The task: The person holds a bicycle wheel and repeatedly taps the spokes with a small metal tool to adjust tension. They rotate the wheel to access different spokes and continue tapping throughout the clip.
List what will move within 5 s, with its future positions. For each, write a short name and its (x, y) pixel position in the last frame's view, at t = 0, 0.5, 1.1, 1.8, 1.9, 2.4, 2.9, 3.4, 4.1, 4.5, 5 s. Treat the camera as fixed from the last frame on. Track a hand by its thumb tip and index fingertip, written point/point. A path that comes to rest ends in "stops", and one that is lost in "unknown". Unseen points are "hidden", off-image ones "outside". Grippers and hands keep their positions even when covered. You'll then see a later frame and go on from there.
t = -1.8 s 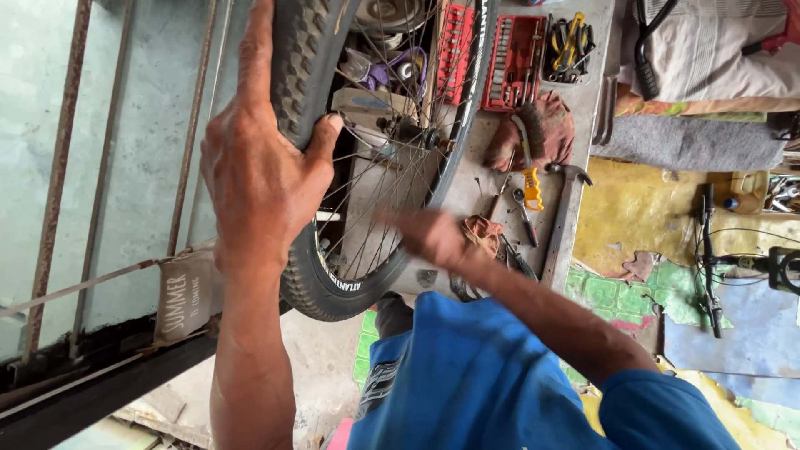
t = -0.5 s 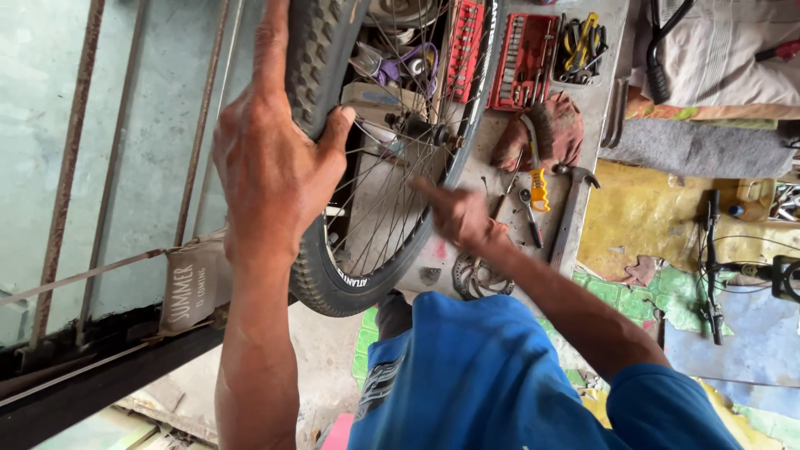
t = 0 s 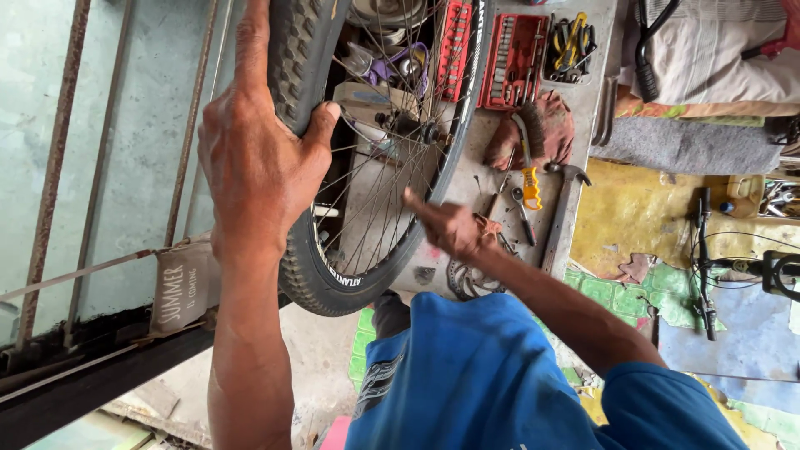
small crumpled orange rag: (486, 230) (486, 230) (486, 230) (486, 230) (486, 230) (486, 230) (486, 230) (486, 230) (468, 234) (473, 237) (490, 261)
thin metal tool: (401, 183) (411, 164) (410, 184) (396, 227) (401, 220) (428, 183) (415, 179) (424, 174) hidden hidden hidden
left hand: (331, 109)/outside (334, 107)/outside (333, 110)/outside (325, 108)/outside (325, 114)/(248, 2) (326, 110)/outside (325, 106)/outside (331, 100)/outside (328, 101)/outside (331, 94)/outside (341, 95)/outside
right hand: (422, 222)/(403, 199) (445, 185)/(423, 163) (431, 204)/(427, 201) (414, 223)/(393, 222) (427, 205)/(412, 199) (435, 205)/(426, 181) (417, 188)/(413, 180) (429, 193)/(426, 183) (483, 237)/(476, 216) (466, 241)/(474, 218) (487, 200)/(476, 199)

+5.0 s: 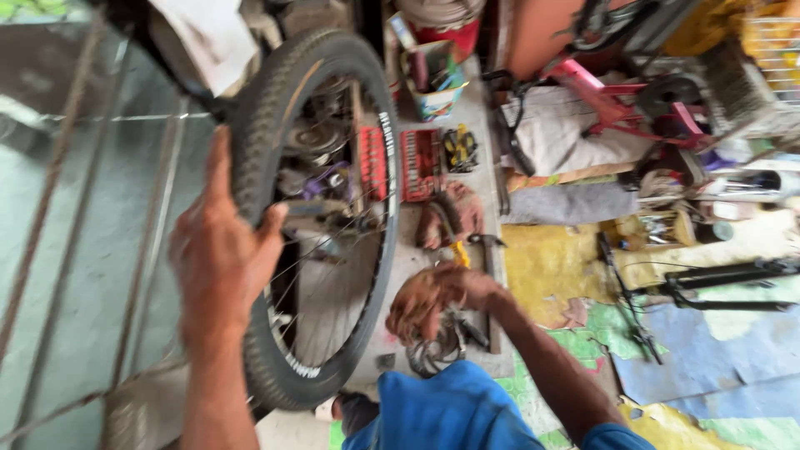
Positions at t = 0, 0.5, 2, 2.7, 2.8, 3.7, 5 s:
black bicycle wheel: (321, 219) (320, 226) (296, 222) (304, 224) (306, 225) (307, 228) (302, 232)
small crumpled orange rag: (415, 307) (344, 272) (257, 236) (311, 240) (328, 233) (330, 174) (308, 198)
left hand: (283, 211)/(215, 127) (289, 205)/(219, 123) (283, 188)/(203, 128) (297, 196)/(219, 136) (297, 198)/(219, 136) (271, 196)/(193, 142) (268, 212)/(184, 159)
right hand: (425, 277)/(415, 278) (383, 222)/(387, 216) (334, 192)/(328, 178) (374, 212)/(362, 190) (385, 201)/(367, 198) (367, 148)/(350, 155) (350, 175)/(340, 165)

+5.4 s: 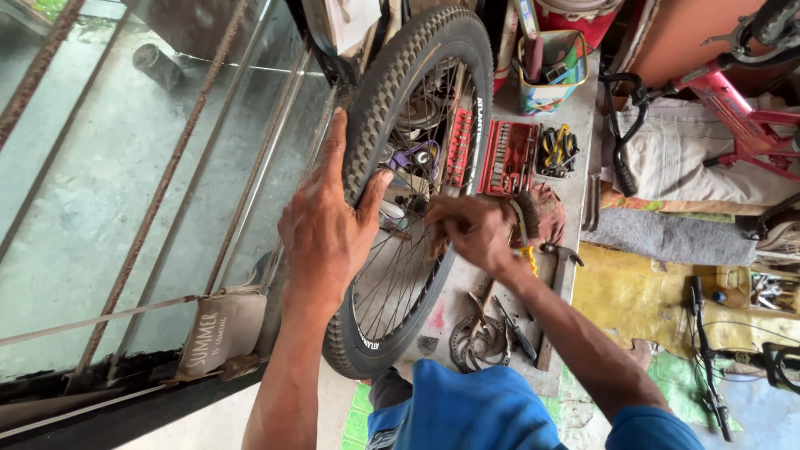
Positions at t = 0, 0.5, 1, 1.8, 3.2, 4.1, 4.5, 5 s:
small crumpled orange rag: (439, 225) (400, 231) (419, 241) (428, 245) (416, 250) (424, 273) (395, 310) (435, 243)
left hand: (386, 176)/(332, 108) (402, 176)/(351, 109) (388, 169)/(332, 102) (371, 163)/(312, 102) (399, 172)/(340, 110) (384, 169)/(323, 112) (381, 162)/(321, 104) (373, 169)/(317, 112)
right hand: (448, 213)/(430, 213) (403, 210)/(401, 203) (426, 226)/(415, 216) (438, 241)/(423, 236) (430, 242)/(418, 230) (444, 255)/(429, 254) (393, 311)/(383, 305) (442, 239)/(438, 218)

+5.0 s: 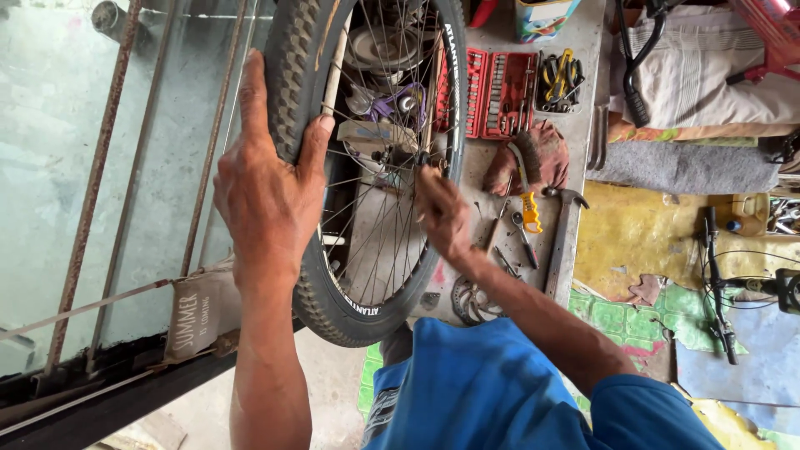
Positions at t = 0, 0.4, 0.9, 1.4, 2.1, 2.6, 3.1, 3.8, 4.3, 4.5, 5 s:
small crumpled orange rag: (424, 198) (411, 216) (387, 291) (424, 273) (441, 228) (423, 235) (437, 261) (426, 231) (424, 220) (423, 252) (428, 183)
left hand: (328, 119)/(245, 54) (325, 124)/(245, 62) (329, 113)/(249, 45) (316, 112)/(236, 50) (324, 122)/(245, 57) (326, 112)/(245, 47) (315, 116)/(236, 55) (311, 121)/(235, 57) stops
right hand: (431, 192)/(425, 170) (420, 233)/(406, 220) (399, 292)/(383, 292) (415, 262)/(418, 263) (443, 198)/(437, 204) (424, 215)/(425, 212) (437, 246)/(437, 238) (425, 209)/(419, 204) (419, 212)/(421, 213) (414, 244)/(417, 250) (429, 160)/(427, 159)

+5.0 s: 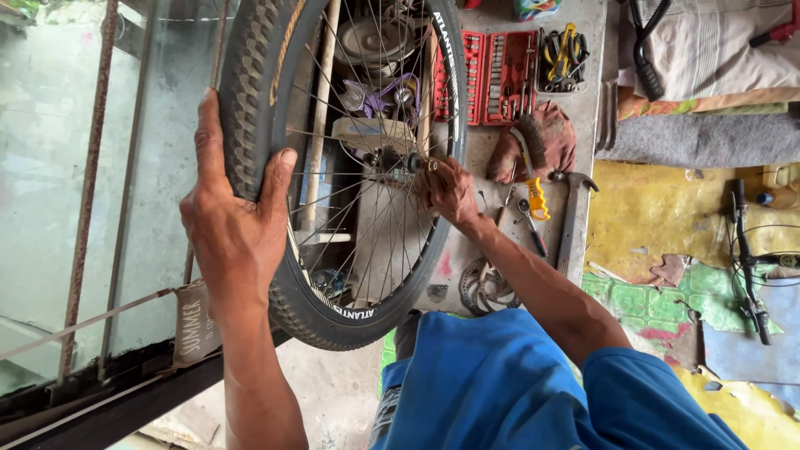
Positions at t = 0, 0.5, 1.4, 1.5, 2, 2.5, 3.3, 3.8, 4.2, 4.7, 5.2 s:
black bicycle wheel: (370, 160) (371, 157) (380, 135) (382, 130) (380, 129) (377, 125) (378, 115) (366, 108) stops
small crumpled orange rag: (428, 185) (430, 185) (464, 120) (459, 115) (472, 207) (483, 218) stops
thin metal tool: hidden hidden hidden hidden hidden hidden (516, 190) (474, 177) (469, 174) (470, 163) (467, 160)
left hand: (291, 153)/(206, 94) (289, 153)/(201, 97) (293, 182)/(201, 110) (292, 186)/(200, 115) (291, 208)/(202, 145) (281, 227)/(199, 175) (252, 238)/(156, 189) (238, 220)/(135, 170) (236, 223)/(137, 168) (241, 229)/(143, 178) (247, 228)/(150, 174)
right hand: (427, 162)/(426, 161) (437, 157)/(429, 158) (466, 105)/(464, 96) (454, 106)/(447, 99) (466, 209)/(465, 199) (500, 181)/(514, 183) (533, 183)/(524, 168) (502, 208)/(495, 190) (495, 198)/(485, 174) (486, 190)/(479, 169) (480, 187)/(477, 162)

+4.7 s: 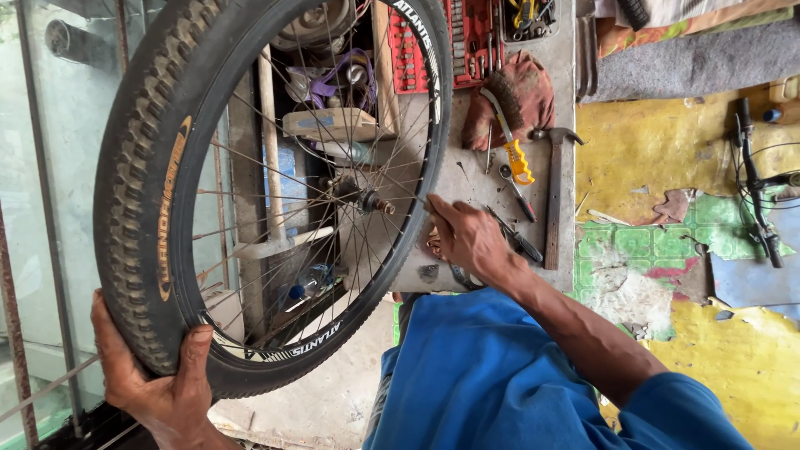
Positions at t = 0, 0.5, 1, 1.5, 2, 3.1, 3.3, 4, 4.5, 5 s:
black bicycle wheel: (305, 185) (308, 185) (308, 188) (308, 193) (320, 196) (328, 189) (328, 191) (338, 190) stops
thin metal tool: (421, 199) (416, 200) (421, 207) (417, 191) (434, 214) (445, 217) (448, 207) (457, 201) (455, 191) (454, 186)
left hand: (208, 328)/(111, 306) (213, 328)/(116, 303) (214, 322)/(118, 299) (209, 312)/(117, 284) (202, 297)/(114, 280) (189, 283)/(146, 290) (193, 279)/(148, 289) (223, 278)/(177, 289) (221, 278)/(178, 287) (218, 282)/(172, 289)
right hand: (440, 223)/(431, 203) (432, 224)/(426, 200) (437, 219)/(430, 198) (436, 219)/(431, 199) (449, 228)/(444, 202) (462, 229)/(456, 208) (461, 229)/(459, 203) (483, 210)/(485, 191) (482, 209)/(490, 203) (483, 198)/(492, 188)

